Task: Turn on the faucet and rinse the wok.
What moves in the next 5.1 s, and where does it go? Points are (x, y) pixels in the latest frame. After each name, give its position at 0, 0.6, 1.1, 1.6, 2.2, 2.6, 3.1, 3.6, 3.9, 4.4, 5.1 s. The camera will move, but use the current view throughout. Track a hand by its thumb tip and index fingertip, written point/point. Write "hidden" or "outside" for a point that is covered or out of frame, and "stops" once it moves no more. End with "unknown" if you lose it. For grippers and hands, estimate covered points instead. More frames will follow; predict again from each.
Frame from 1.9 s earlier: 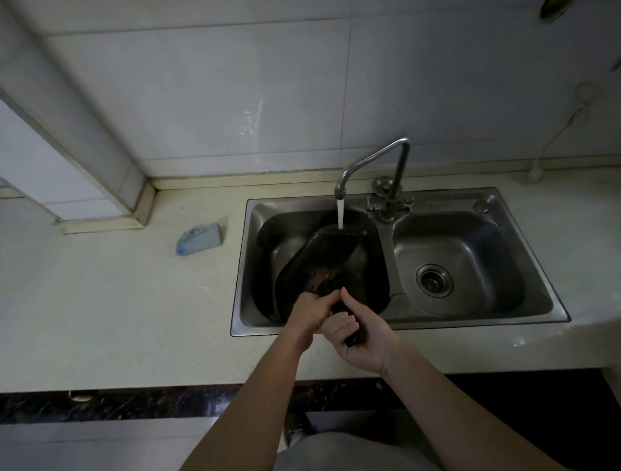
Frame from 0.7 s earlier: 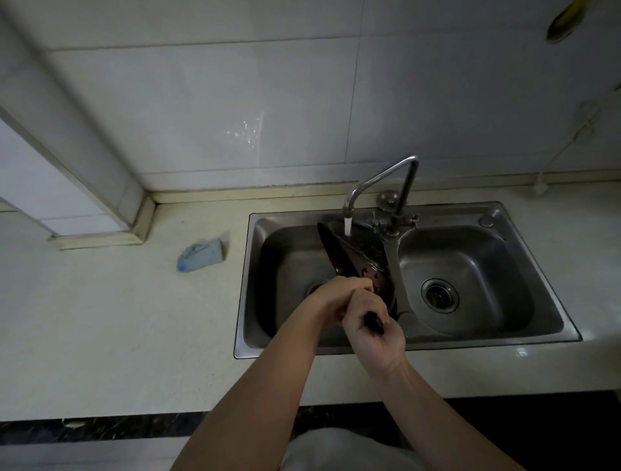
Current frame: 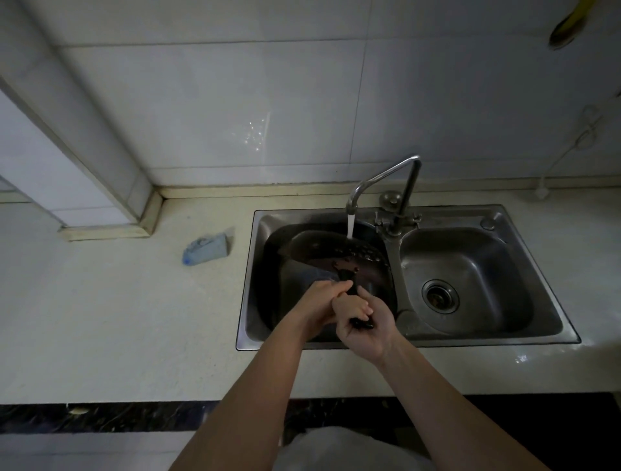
black wok with long handle: (335, 260) (329, 262) (326, 270) (330, 257) (328, 265) (317, 255) (340, 258) (340, 267) (326, 259) (323, 250) (309, 263)
left hand: (351, 284)/(355, 296) (352, 310)/(352, 324) (370, 305)/(370, 319) (376, 312)/(372, 317) (362, 321)/(349, 324) (363, 312)/(356, 319) (379, 306)/(361, 314) (374, 326)/(370, 337) (357, 328)/(359, 338) (361, 322)/(355, 337) (320, 330)/(318, 346)

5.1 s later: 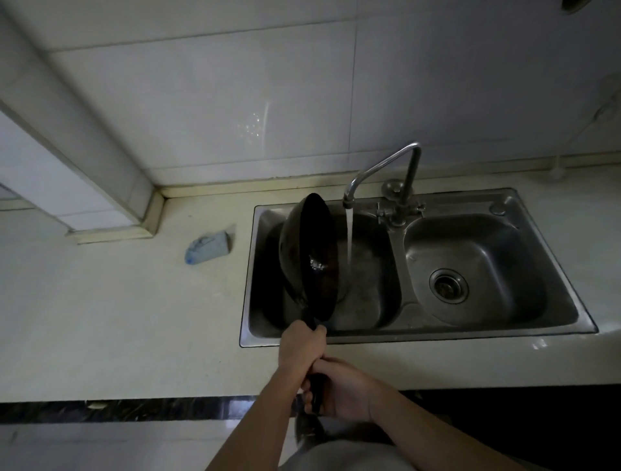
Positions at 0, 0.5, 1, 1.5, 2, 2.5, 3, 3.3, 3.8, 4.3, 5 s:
black wok with long handle: (310, 257) (313, 267) (328, 278) stops
left hand: (320, 326)/(319, 342) (318, 328)/(321, 347) (336, 328)/(337, 340) (334, 328)/(323, 341) (328, 330)/(317, 338) (332, 330)/(317, 342) (342, 297)/(330, 302) (397, 246)/(389, 250) (424, 217)/(420, 205) (423, 230)/(416, 203) (428, 229)/(420, 206)
right hand: (303, 373)/(298, 378) (295, 378)/(292, 380) (308, 354)/(308, 354) (314, 349)/(312, 365) (308, 351)/(304, 366) (304, 346)/(310, 364) (357, 303)/(366, 316) (425, 241)/(424, 253) (431, 203)/(426, 212) (424, 200)/(419, 222) (430, 202)/(422, 224)

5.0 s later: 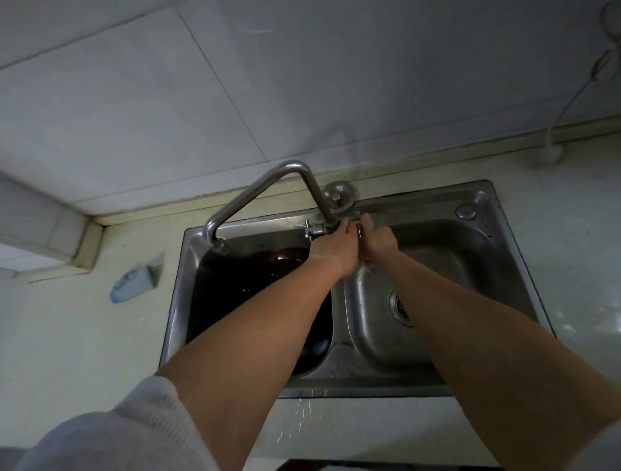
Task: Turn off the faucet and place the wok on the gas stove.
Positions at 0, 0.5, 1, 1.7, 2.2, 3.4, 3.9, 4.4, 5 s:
black wok with long handle: (254, 306) (254, 306) (254, 306) (260, 315) (259, 318) (229, 290) (222, 303) (207, 292) (167, 292)
left hand: (358, 253)/(354, 221) (246, 333)/(246, 331) (215, 388)/(221, 399) (214, 385)/(221, 390) (248, 389)/(256, 400) (236, 400)/(217, 424) (226, 405)/(222, 421) (205, 411)/(206, 435) (185, 407)/(190, 433)
right hand: (366, 215)/(362, 240) (299, 298)/(297, 325) (221, 388)/(227, 418) (210, 400)/(199, 414) (224, 425)/(220, 437) (204, 458)/(208, 444) (193, 470)/(187, 469) (174, 469)/(171, 464) outside

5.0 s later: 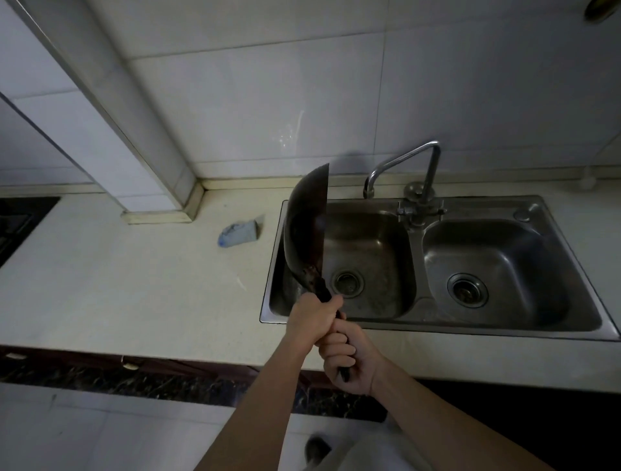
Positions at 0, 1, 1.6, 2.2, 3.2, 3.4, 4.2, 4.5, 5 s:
black wok with long handle: (307, 225) (338, 221) (297, 232) (59, 304) outside outside outside outside outside
left hand: (339, 297)/(341, 318) (370, 285)/(360, 305) (345, 300)/(348, 314) (172, 352)/(160, 381) outside outside outside outside outside
right hand: (319, 324)/(338, 333) (359, 305)/(383, 316) (327, 342)/(335, 343) (162, 446)/(170, 421) outside outside outside outside outside

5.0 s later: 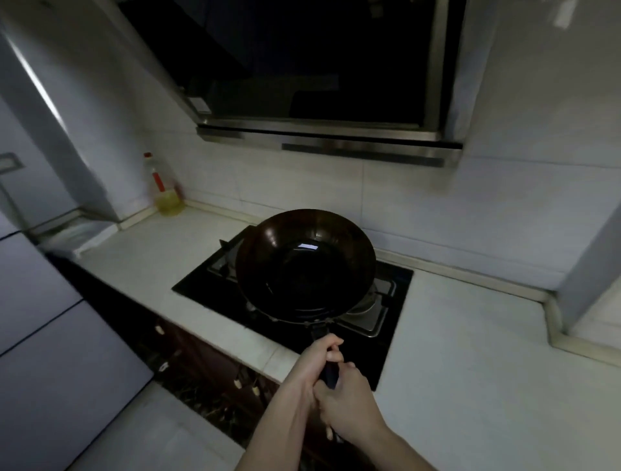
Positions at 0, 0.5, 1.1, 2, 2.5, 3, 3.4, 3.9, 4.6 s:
black wok with long handle: (306, 266) (323, 257) (354, 260) (352, 267) (350, 268) stops
left hand: (345, 344)/(331, 351) (327, 330)/(309, 331) (351, 322)/(334, 320) (335, 324)/(321, 321) (332, 322)/(316, 317) (332, 318)/(320, 322) (328, 321)/(325, 323) (325, 308)/(323, 327) (284, 312)/(279, 325)
right hand: (321, 385)/(323, 376) (291, 350)/(297, 346) (318, 335)/(327, 334) (304, 331)/(309, 334) (298, 331)/(304, 334) (296, 326)/(292, 329) (292, 326)/(288, 331) (292, 327)/(290, 336) (307, 326)/(310, 347)

